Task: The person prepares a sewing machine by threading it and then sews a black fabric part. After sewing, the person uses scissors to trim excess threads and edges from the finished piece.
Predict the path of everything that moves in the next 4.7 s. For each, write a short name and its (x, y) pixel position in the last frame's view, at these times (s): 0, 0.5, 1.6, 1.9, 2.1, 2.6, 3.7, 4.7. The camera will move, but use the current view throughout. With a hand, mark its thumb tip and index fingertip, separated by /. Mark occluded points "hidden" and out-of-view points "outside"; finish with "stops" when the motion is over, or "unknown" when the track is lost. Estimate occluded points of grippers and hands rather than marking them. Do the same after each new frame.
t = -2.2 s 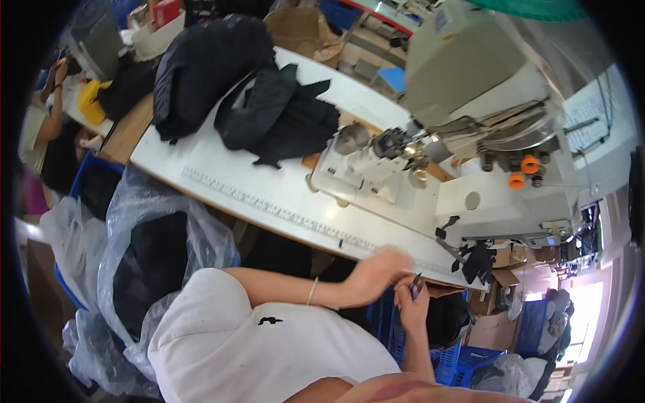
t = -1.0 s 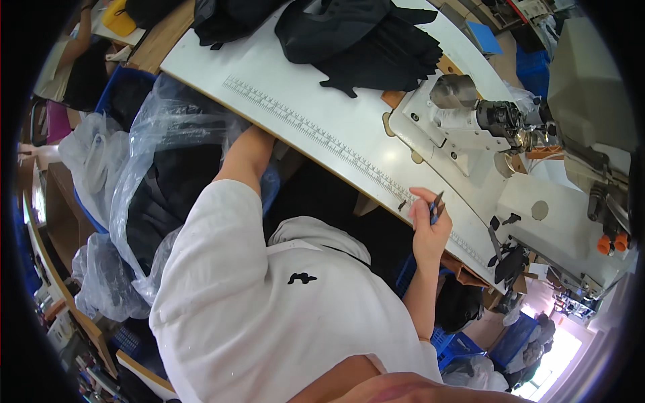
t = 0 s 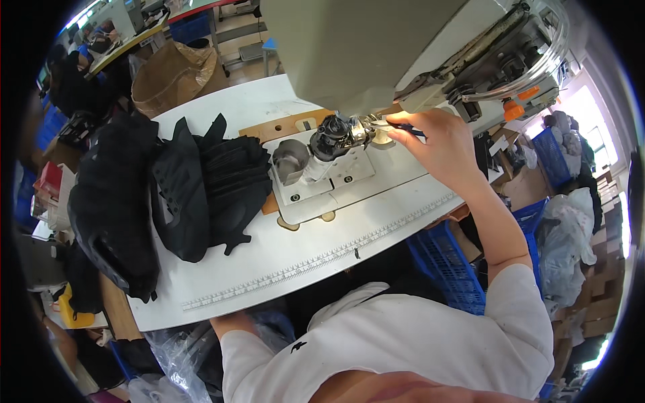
blue-handled thread snips: (405, 128) (410, 131) hidden hidden hidden (385, 143) (396, 192) (465, 158)
small metal bobbin case: hidden hidden hidden hidden hidden hidden (381, 180) (389, 198)
left hand: (201, 249)/(200, 249) (255, 304)/(255, 303) (285, 84)/(278, 74) (284, 80)/(280, 78) (326, 175)/(316, 159) (341, 153)/(331, 130) (335, 127)/(328, 115) (303, 241)/(304, 232)
right hand: (392, 134)/(396, 121) (382, 133)/(399, 130) (349, 235)/(341, 220) (350, 234)/(340, 220) (383, 196)/(345, 206) (374, 129)/(366, 117) (388, 187)/(388, 176) (463, 158)/(465, 150)

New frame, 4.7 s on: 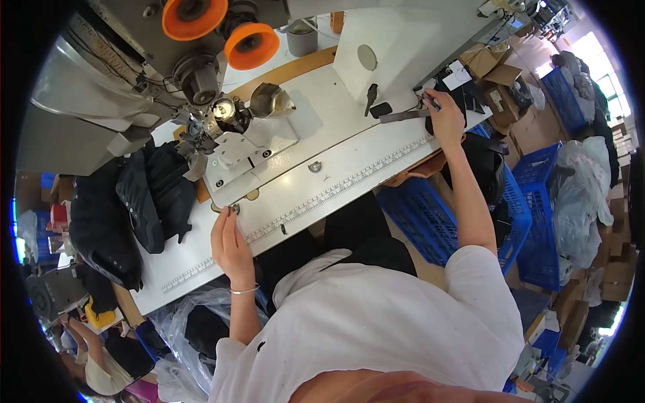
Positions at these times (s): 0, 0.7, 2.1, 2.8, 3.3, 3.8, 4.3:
blue-handled thread snips: (431, 102) (456, 101) (479, 69) (443, 17) (435, 22) outside (457, 5)
bobbin of black thread: hidden hidden (412, 43) (377, 154) (346, 118) (255, 107) (168, 144)
left hand: (236, 223)/(234, 215) (421, 242)/(430, 236) (405, 69)/(409, 27) (376, 167)/(375, 146) (352, 132)/(344, 110) (231, 129)/(261, 84) (148, 168)/(161, 110)
right hand: (428, 103)/(430, 92) (413, 68)/(420, 23) (453, 23)/outside outside outside outside outside

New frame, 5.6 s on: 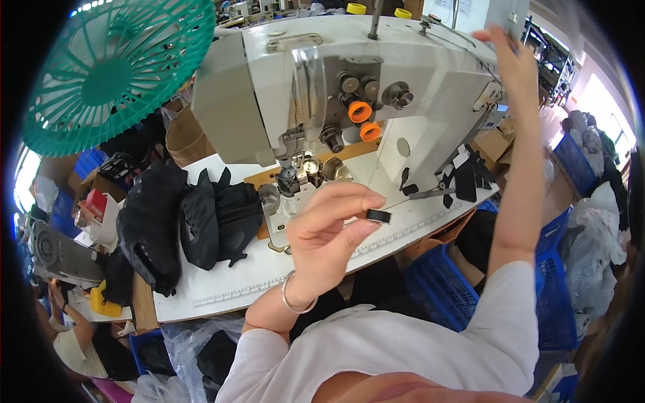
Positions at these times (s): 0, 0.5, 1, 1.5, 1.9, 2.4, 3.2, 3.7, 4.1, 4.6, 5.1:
blue-handled thread snips: (512, 43) (470, 85) (421, 131) (425, 195) (408, 219) (397, 214) (366, 214) (348, 182) (336, 181) (344, 181) (389, 179)
small metal bobbin case: hidden hidden hidden (361, 225) (361, 223) (368, 219) (334, 214) (322, 195) hidden hidden hidden
bobbin of black thread: (378, 216) (421, 245) (405, 227) (406, 196) (384, 228) (370, 215) (335, 212) (321, 194) hidden hidden hidden
left hand: (375, 228)/(376, 199) (417, 252)/(418, 206) (397, 236)/(387, 225) (361, 225)/(356, 217) (363, 229)/(358, 220) (365, 224)/(365, 213) (331, 219)/(326, 199) (319, 200)/(310, 184) (346, 215)/(350, 211) (357, 222)/(361, 216) (404, 246)/(408, 241)
right hand: (484, 27)/(473, 30) (482, 93)/(480, 83) (402, 141)/(410, 118) (412, 188)/(404, 200) (384, 229)/(387, 226) (371, 217)/(374, 217) (341, 220)/(344, 220) (326, 193)/(328, 186) (333, 172)/(316, 167) (341, 169)/(317, 163) (388, 184)/(389, 171)

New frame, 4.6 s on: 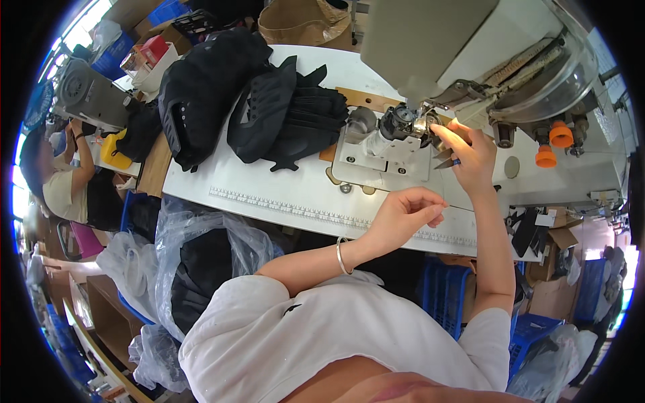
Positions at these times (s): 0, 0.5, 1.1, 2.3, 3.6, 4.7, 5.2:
blue-handled thread snips: (448, 160) (494, 194) hidden (442, 222) (441, 228) (499, 286) (417, 158)
small metal bobbin case: (346, 187) (346, 187) (346, 187) (403, 212) (404, 207) hidden hidden
left hand: (438, 211)/(444, 206) (456, 260)/(462, 258) (392, 214)/(389, 212) (400, 211)/(408, 202) (404, 205)/(407, 192) (389, 104)/(380, 95) (390, 146)/(398, 143)
right hand: (450, 145)/(436, 123) (489, 196)/(499, 187) (597, 199)/(603, 199) (413, 213)/(416, 217) (409, 207)/(418, 197) (512, 317)/(475, 342) (407, 159)/(422, 143)

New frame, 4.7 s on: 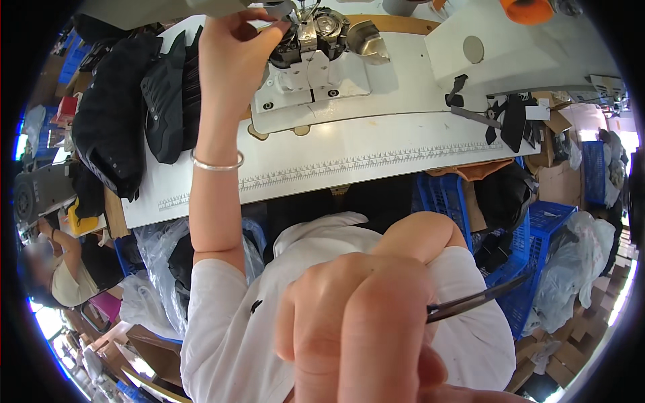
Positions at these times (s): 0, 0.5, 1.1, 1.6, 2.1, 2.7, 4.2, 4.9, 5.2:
blue-handled thread snips: (474, 299) (329, 75) (360, 104) (353, 120) (344, 123) (353, 99) (335, 77) (334, 28) (330, 32)
left hand: (270, 28)/(257, 25) (265, 81)/(260, 75) (277, 34)/(268, 22) (281, 31)/(272, 16) (287, 29)/(278, 10) (266, 74)/(274, 84) (337, 126)/(338, 124) (389, 231)/(396, 216) (382, 215)/(385, 198)
right hand: (491, 369)/outside (316, 81)/(328, 54) (338, 112)/(349, 88) (334, 130)/(341, 107) (327, 136)/(333, 114) (331, 108)/(341, 82) (329, 85)/(338, 67) (314, 30)/(318, 8) (320, 36)/(322, 18)

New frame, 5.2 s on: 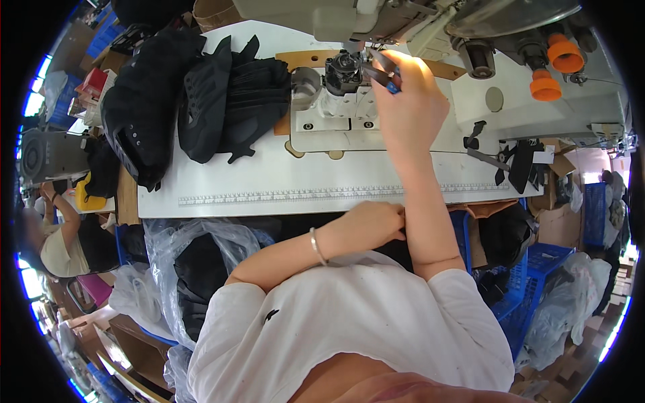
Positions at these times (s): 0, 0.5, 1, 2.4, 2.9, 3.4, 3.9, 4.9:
blue-handled thread snips: (383, 73) (417, 95) (412, 93) (410, 85) (420, 110) (396, 89) (429, 140) (460, 172)
curved metal hook cover: (411, 82) (411, 82) (411, 82) (384, 63) stops
curved metal hook cover: (305, 87) (305, 87) (305, 87) (305, 87) (339, 61) (341, 72) stops
black fabric shoe upper piece: (204, 103) (204, 103) (204, 103) (204, 103) (204, 103) (204, 103) (204, 103) (189, 72)
left hand: (399, 241)/(402, 227) (352, 95)/(378, 73) (354, 92)/(369, 78) (343, 113)/(338, 97) (359, 103)/(376, 90) (382, 115)/(386, 106) (348, 161)/(354, 145) (197, 86)/(180, 80)
right hand: (373, 74)/(379, 58) (381, 92)/(380, 92) (375, 92)/(372, 93) (384, 87)/(392, 88) (394, 109)/(404, 102) (396, 98)/(407, 87) (427, 145)/(431, 128) (373, 169)/(366, 151)

